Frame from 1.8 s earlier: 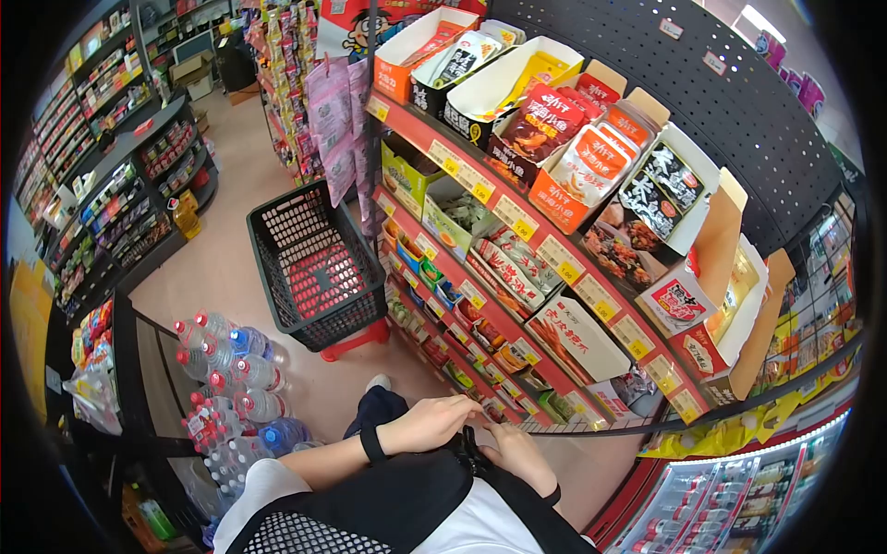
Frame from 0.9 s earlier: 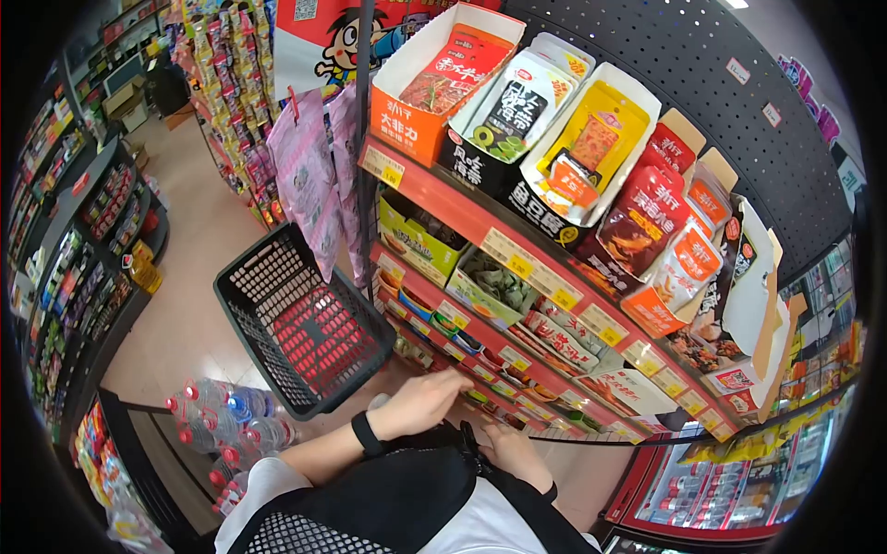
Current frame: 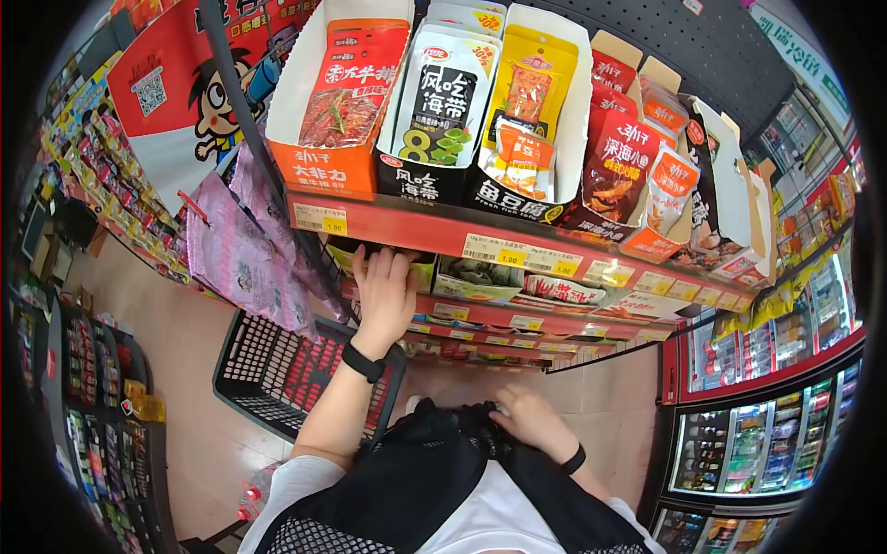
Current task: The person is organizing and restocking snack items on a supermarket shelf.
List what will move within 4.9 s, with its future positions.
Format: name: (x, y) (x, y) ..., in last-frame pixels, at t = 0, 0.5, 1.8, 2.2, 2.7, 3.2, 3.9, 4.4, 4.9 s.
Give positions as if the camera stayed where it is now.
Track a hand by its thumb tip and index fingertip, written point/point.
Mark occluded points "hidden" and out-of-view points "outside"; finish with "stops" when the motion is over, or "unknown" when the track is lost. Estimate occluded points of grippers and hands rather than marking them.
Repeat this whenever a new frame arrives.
left hand: (408, 274)/(413, 258) (401, 293)/(409, 274) (402, 294)/(409, 276) (402, 293)/(410, 275) (402, 291)/(411, 270) (404, 290)/(412, 268) (404, 285)/(412, 265) (408, 272)/(411, 237) (407, 274)/(409, 240)
right hand: (496, 416)/(496, 397) (483, 304)/(488, 284) (487, 284)/(491, 263) (478, 283)/(486, 258) (467, 314)/(472, 273) stops

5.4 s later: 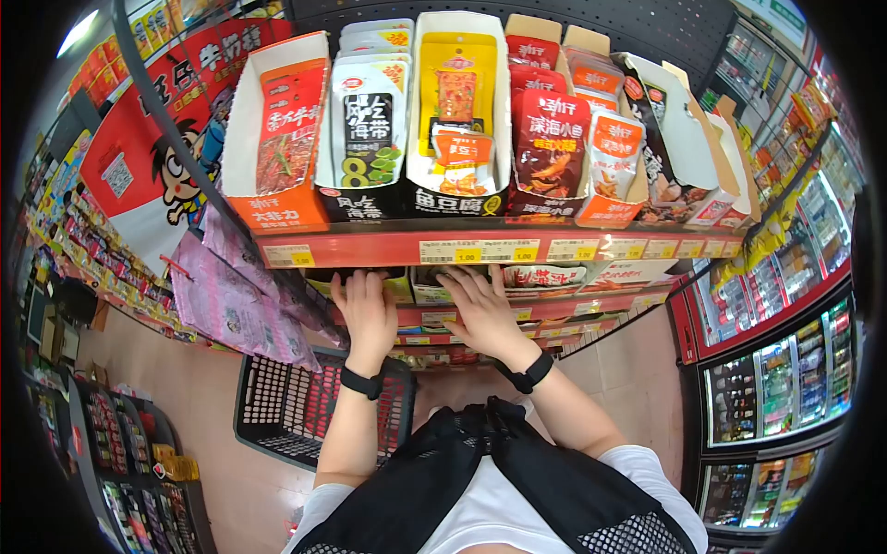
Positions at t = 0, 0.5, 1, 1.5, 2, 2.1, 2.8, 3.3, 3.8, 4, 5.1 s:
left hand: (383, 292)/(383, 279) (383, 289)/(379, 269) (382, 289)/(382, 268) (378, 287)/(373, 258) (463, 367)/(454, 348) (525, 381)/(525, 365) (613, 405)/(617, 397) (596, 418)/(598, 409) (595, 410)/(596, 400) (595, 413)/(595, 405) (595, 419)/(596, 410)
right hand: (448, 323)/(444, 276) (510, 316)/(508, 306) (528, 365)/(532, 375) (510, 399)/(520, 403) (580, 389)/(588, 391) (597, 386)/(603, 388) (612, 339)/(613, 329) (609, 329)/(610, 320) (620, 345)/(623, 331) (612, 323)/(614, 305) (638, 323)/(637, 316)

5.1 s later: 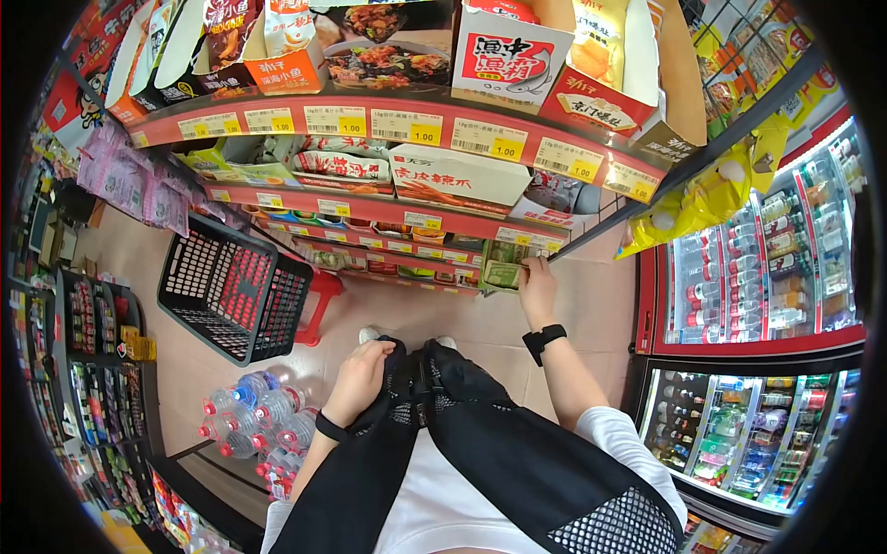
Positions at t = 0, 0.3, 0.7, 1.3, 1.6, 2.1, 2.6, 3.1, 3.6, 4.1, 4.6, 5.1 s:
white display box of green packets: (504, 266) (508, 267) (507, 265) (507, 280) (511, 301) (475, 310) (331, 302) (261, 310) (242, 287) (217, 285) stops
bunch of green snack packets: (504, 262) (508, 262) (507, 263) (505, 284) (508, 307) (478, 316) (344, 304) (278, 313) (257, 293) (231, 291) stops
left hand: (382, 357)/(390, 347) (384, 357)/(392, 347) (385, 357)/(393, 348) (386, 353)/(394, 344) (399, 338)/(406, 331) (437, 330)/(440, 327) (346, 334)/(331, 319) (277, 338)/(267, 326) (248, 316)/(241, 305) (238, 314)/(235, 307) stops
right hand: (523, 270)/(524, 260) (524, 278)/(528, 268) (526, 281)/(540, 280) (512, 318)/(506, 312) (515, 354)/(515, 345) (523, 362)/(521, 347) (409, 333)/(409, 318) (315, 344)/(331, 337) (258, 299)/(256, 286) (240, 298)/(227, 286) (247, 296)/(236, 283) (256, 298)/(241, 289)

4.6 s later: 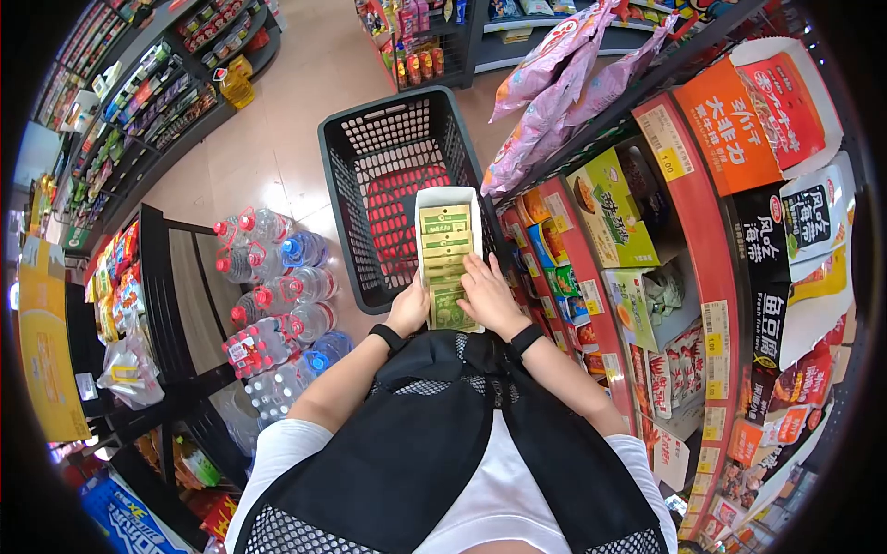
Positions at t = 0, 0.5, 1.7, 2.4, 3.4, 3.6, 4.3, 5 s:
bunch of green snack packets: (446, 267) (446, 268) (451, 265) (452, 253) (450, 248) (448, 250) (450, 268) (451, 273)
right hand: (461, 302)/(464, 279) (465, 309)/(459, 284) (456, 327)/(453, 297) (456, 301)/(456, 298) (464, 219)/(466, 221) (465, 238)/(463, 235) (468, 281)/(463, 274) (461, 275)/(447, 243)

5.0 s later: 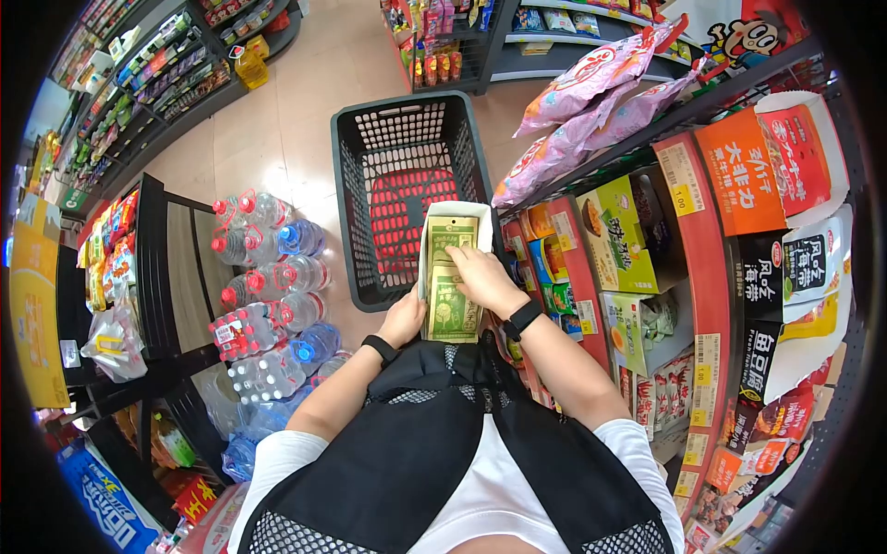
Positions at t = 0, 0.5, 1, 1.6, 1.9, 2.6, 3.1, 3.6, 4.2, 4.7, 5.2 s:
white display box of green packets: (455, 273) (456, 274) (454, 274) (454, 273) (453, 269) (464, 298) (514, 412) (539, 483) (543, 476) (543, 477) (565, 475)
bunch of green snack packets: (452, 280) (450, 279) (451, 279) (452, 278) (451, 275) (456, 299) (505, 403) (532, 476) (537, 469) (538, 471) (560, 468)
left hand: (421, 302)/(421, 277) (422, 300)/(423, 281) (422, 302)/(423, 282) (422, 301)/(423, 280) (424, 298)/(421, 284) (422, 297)/(421, 304) (483, 405)/(479, 403) (523, 472)/(513, 469) (517, 458)/(519, 450) (386, 384)/(383, 374) (396, 386)/(396, 372)
right hand: (462, 283)/(451, 250) (459, 337)/(443, 277) (460, 330)/(442, 297) (470, 329)/(493, 304) (469, 334)/(480, 335) (457, 354)/(467, 355) (480, 436)/(483, 429) (487, 498)/(492, 492) (495, 489)/(499, 484) (493, 493)/(499, 486) (540, 481)/(539, 476)

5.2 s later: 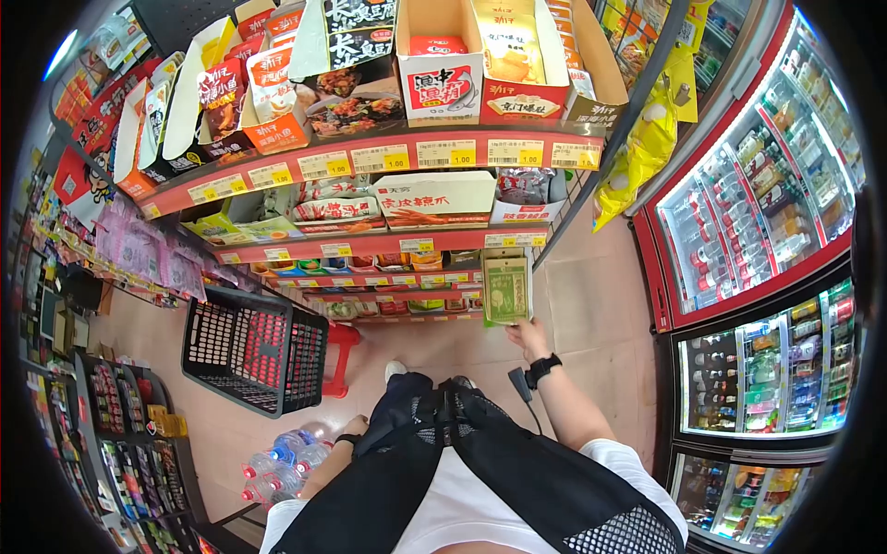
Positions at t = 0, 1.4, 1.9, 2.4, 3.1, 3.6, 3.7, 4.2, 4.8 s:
white display box of green packets: (507, 287) (496, 268) (496, 259) (496, 259) (496, 259) hidden hidden hidden hidden
bunch of green snack packets: (506, 289) hidden hidden (500, 256) (500, 256) hidden hidden hidden hidden
left hand: (371, 424)/(366, 418) (365, 447)/(362, 447) (369, 439)/(368, 439) (373, 434)/(372, 434) (343, 386)/(347, 376) (164, 245)/(159, 229) (147, 221)/(138, 202) (169, 180)/(159, 157) (169, 183)/(161, 159)
right hand: (517, 316)/(517, 315) (460, 281)/(460, 252) (448, 297)/(445, 263) (466, 393)/(471, 387) (492, 379)/(498, 374) (257, 300)/(261, 281) (232, 301)/(232, 281) (170, 268)/(166, 248) (148, 188)/(132, 162)

